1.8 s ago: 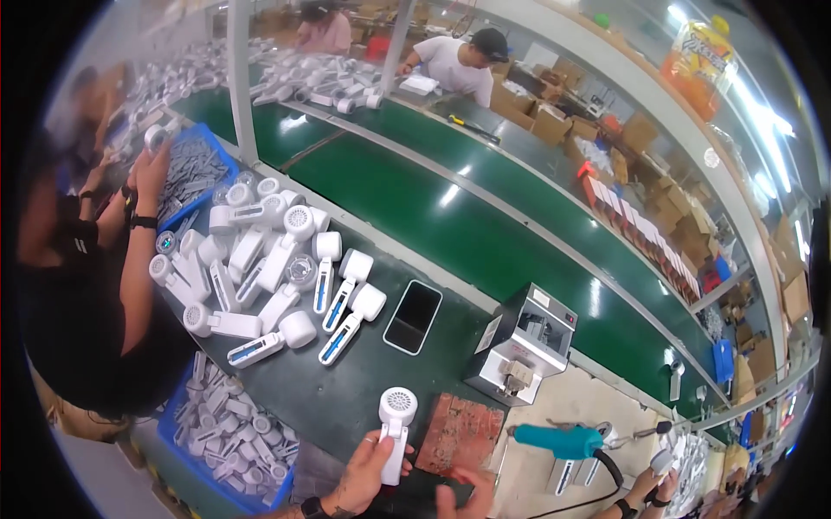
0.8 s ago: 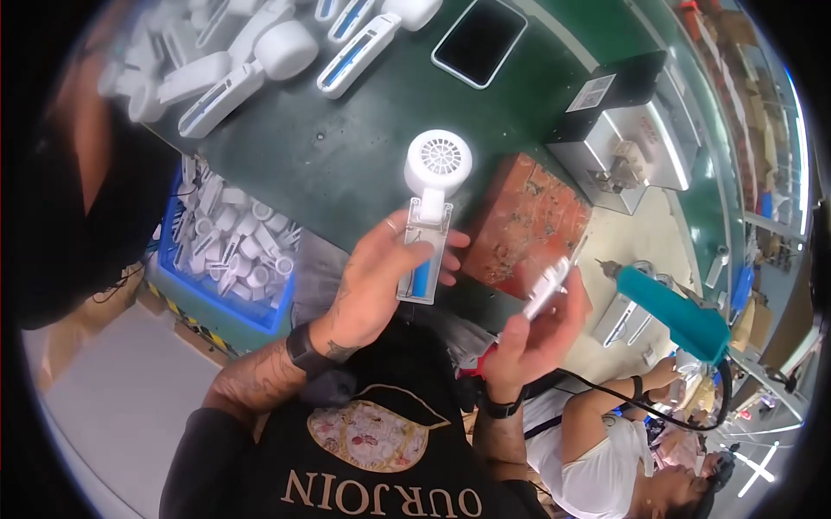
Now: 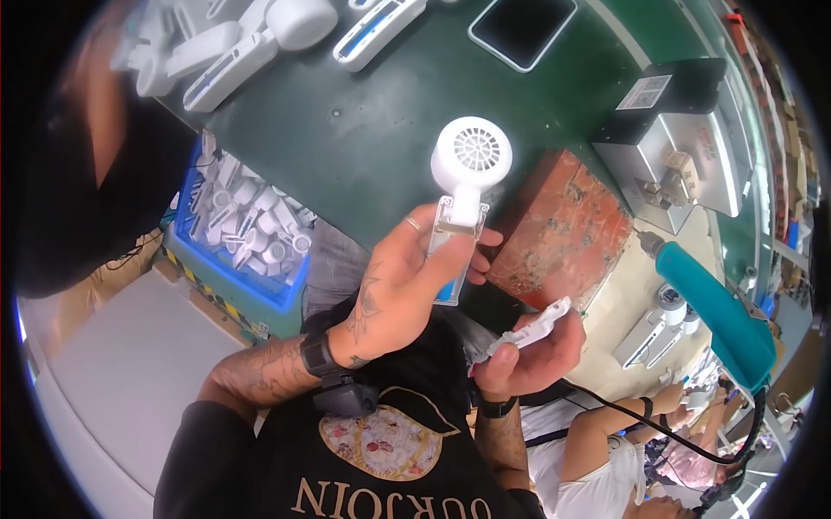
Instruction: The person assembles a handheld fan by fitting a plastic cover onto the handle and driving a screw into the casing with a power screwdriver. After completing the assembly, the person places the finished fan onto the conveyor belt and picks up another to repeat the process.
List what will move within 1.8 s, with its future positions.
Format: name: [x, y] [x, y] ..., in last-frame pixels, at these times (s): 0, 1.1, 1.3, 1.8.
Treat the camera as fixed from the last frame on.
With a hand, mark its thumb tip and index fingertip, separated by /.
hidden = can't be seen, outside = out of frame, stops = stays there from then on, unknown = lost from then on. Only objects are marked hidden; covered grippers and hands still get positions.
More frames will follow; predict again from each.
white handheld fan: [462, 202] [468, 218] [462, 218] [441, 214]
white plastic handle cover: [530, 330] [467, 277] [464, 275] [440, 281]
left hand: [461, 236]/[476, 219] [423, 217]/[476, 219] [415, 216]/[475, 220] [435, 236]/[470, 216]
right hand: [506, 350]/[576, 312] [448, 293]/[508, 239] [443, 291]/[501, 237] [421, 284]/[469, 240]

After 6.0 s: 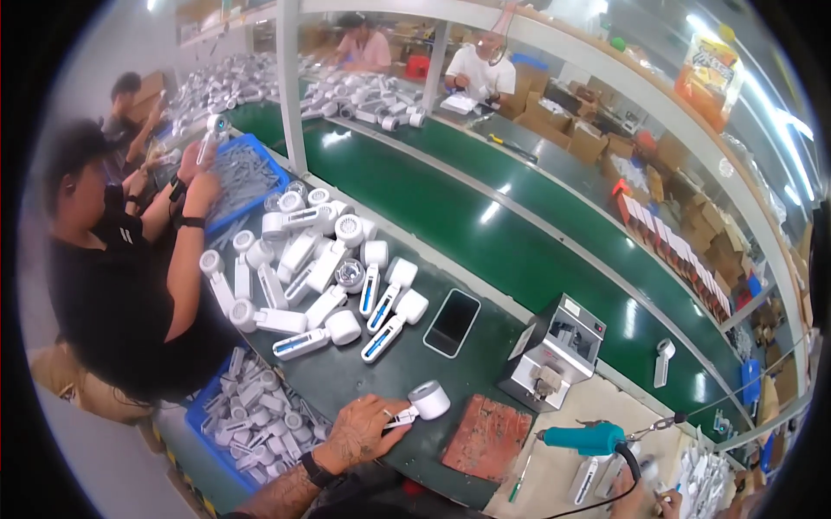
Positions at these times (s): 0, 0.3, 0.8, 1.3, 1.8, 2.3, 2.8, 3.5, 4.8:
white handheld fan: [413, 409] [421, 406] [497, 451] [522, 459] [515, 459] stops
white plastic handle cover: [396, 422] [402, 417] [481, 455] [507, 460] [504, 463] stops
teal power screwdriver: [583, 439] [583, 439] [604, 475] [606, 470] [586, 447] [586, 447] [589, 450] [593, 457] [596, 470]
left hand: [407, 430]/[411, 409] [413, 423]/[415, 403] [481, 461]/[497, 442] [500, 465]/[512, 449] [503, 468]/[515, 454] stops
right hand: outside [561, 482]/[567, 469] [574, 464]/[591, 448] [609, 505]/[597, 468] [583, 472]/[576, 439] stops

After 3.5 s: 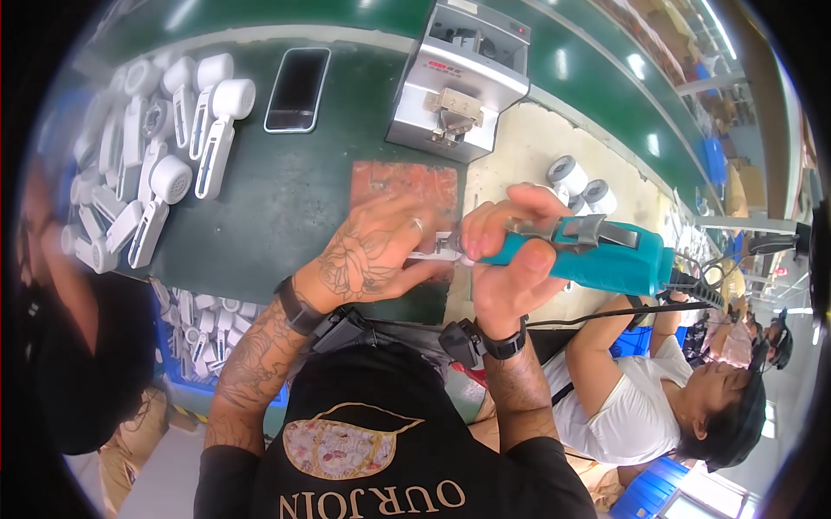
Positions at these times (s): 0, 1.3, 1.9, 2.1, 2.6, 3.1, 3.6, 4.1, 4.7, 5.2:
white handheld fan: [443, 248] [446, 248] [451, 256] [449, 257] [420, 279] [419, 283] [424, 290] stops
white plastic handle cover: [428, 256] [430, 256] [427, 269] [425, 268] [404, 314] [421, 319] [459, 328] [455, 323] [442, 331] [465, 346]
teal power screwdriver: [575, 254] [585, 266] [604, 260] [556, 223] stops
left hand: [439, 270]/[448, 227] [436, 266]/[444, 227] [435, 276]/[433, 243] [435, 274]/[431, 243] [407, 308]/[406, 284] [392, 300]/[423, 286] [415, 315]/[435, 295] [415, 318]/[430, 308] [402, 309]/[434, 294] [397, 310]/[431, 295]
right hand: [544, 260]/[516, 183] [550, 258]/[518, 188] [579, 256]/[591, 214] [505, 273]/[553, 242] [438, 285]/[461, 216] [403, 328]/[439, 262] [440, 328]/[485, 269] [441, 325]/[487, 268] [432, 332]/[470, 285] [483, 323]/[449, 289]

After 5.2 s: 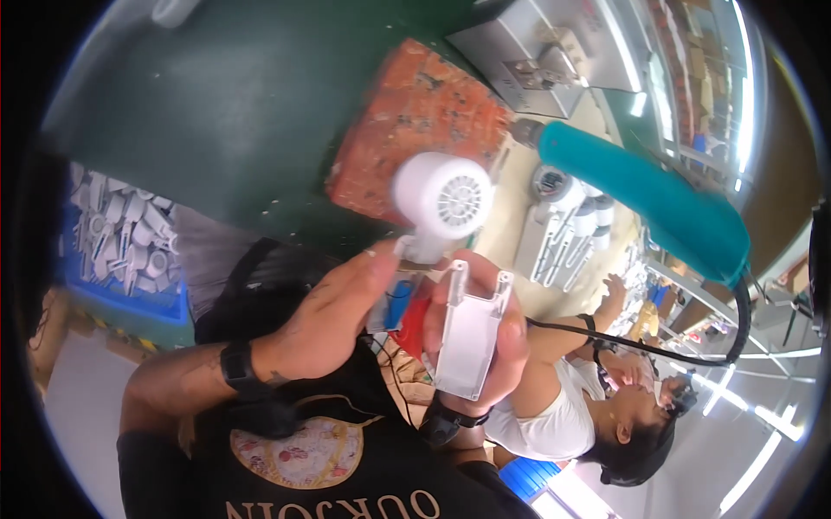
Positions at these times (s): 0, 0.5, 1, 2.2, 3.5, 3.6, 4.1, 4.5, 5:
white handheld fan: [425, 243] [424, 241] [428, 241] [445, 246] [360, 196] [370, 208] [400, 242] [430, 205] [464, 204]
white plastic handle cover: [469, 335] [480, 326] [442, 297] [425, 293] [350, 263] [357, 275] [386, 311] [386, 245] [432, 216]
teal power screwdriver: [643, 195] [643, 195] [643, 195] [643, 195] [643, 195] [643, 195] [643, 195] [643, 195] [646, 260]
left hand: [380, 259]/[421, 247] [381, 251]/[430, 238] [387, 253]/[434, 245] [409, 287]/[434, 237] [352, 229]/[392, 205] [365, 254]/[407, 216] [393, 300]/[415, 246] [403, 248]/[420, 190] [429, 224]/[459, 183]
right hand: [514, 319]/[455, 251] [529, 290]/[446, 256] [427, 305]/[485, 250] [429, 289]/[467, 243] [325, 323]/[349, 302] [338, 325]/[372, 295] [401, 302]/[416, 247] [581, 281]/[592, 243] [625, 243]/[625, 197]

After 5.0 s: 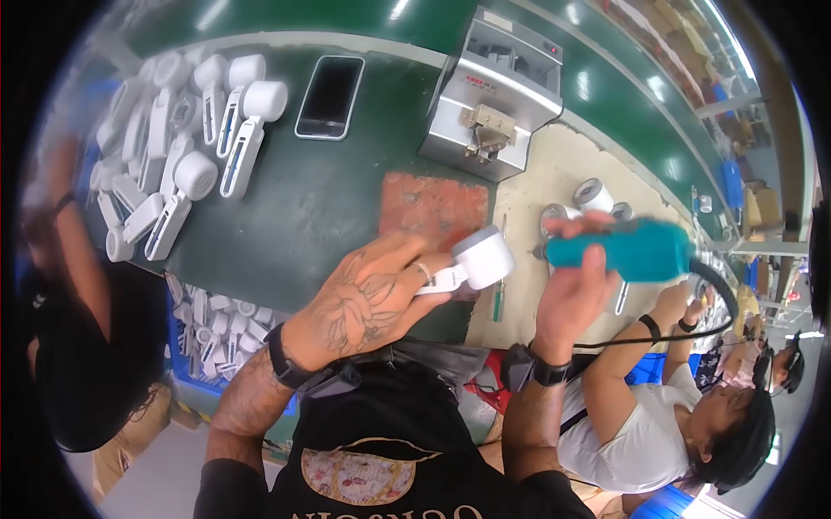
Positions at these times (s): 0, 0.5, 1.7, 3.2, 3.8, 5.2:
white handheld fan: [457, 271] [481, 242] stops
white plastic handle cover: [436, 287] [455, 244] [455, 242] [462, 238] [458, 238] [452, 242]
teal power screwdriver: [618, 252] [662, 269] [601, 192] [619, 227] [618, 246] [614, 253]
left hand: [438, 293]/[447, 258] [468, 257]/[481, 218] [466, 262]/[474, 215] [463, 245]/[478, 212] [462, 247]/[475, 215] [460, 250]/[464, 221]
right hand: [597, 246]/[595, 206] [675, 271]/[629, 218] [576, 184]/[541, 166] [596, 218]/[554, 188] [608, 246]/[566, 208] [610, 253]/[563, 195]

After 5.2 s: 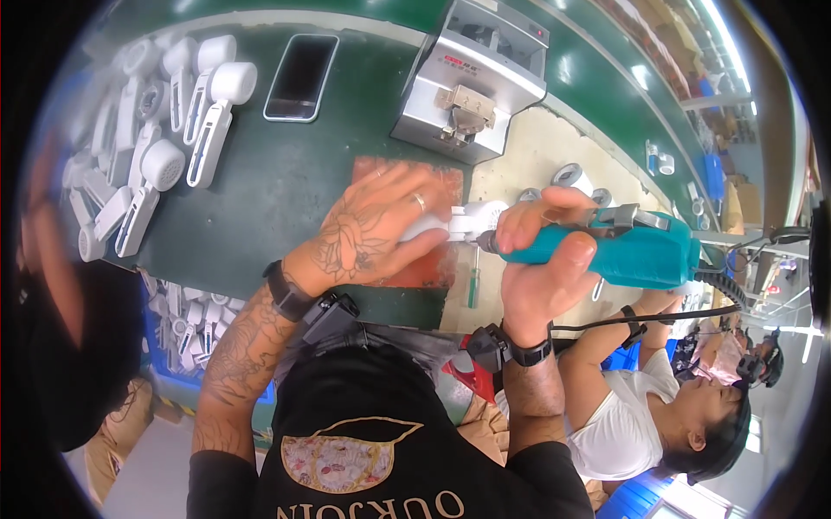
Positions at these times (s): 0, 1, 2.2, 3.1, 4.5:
white handheld fan: [457, 224] [461, 249] [61, 138] [532, 218] [453, 216]
white plastic handle cover: [427, 228] [437, 261] hidden hidden [427, 216]
teal power screwdriver: [597, 249] [610, 300] [562, 338] [594, 375] [584, 138]
left hand: [436, 237]/[440, 207] [430, 266]/[451, 234] unknown
right hand: [594, 249]/[545, 185] [610, 310]/[560, 247] [544, 354]/[524, 295] [570, 390]/[562, 329] [541, 108]/[508, 105]

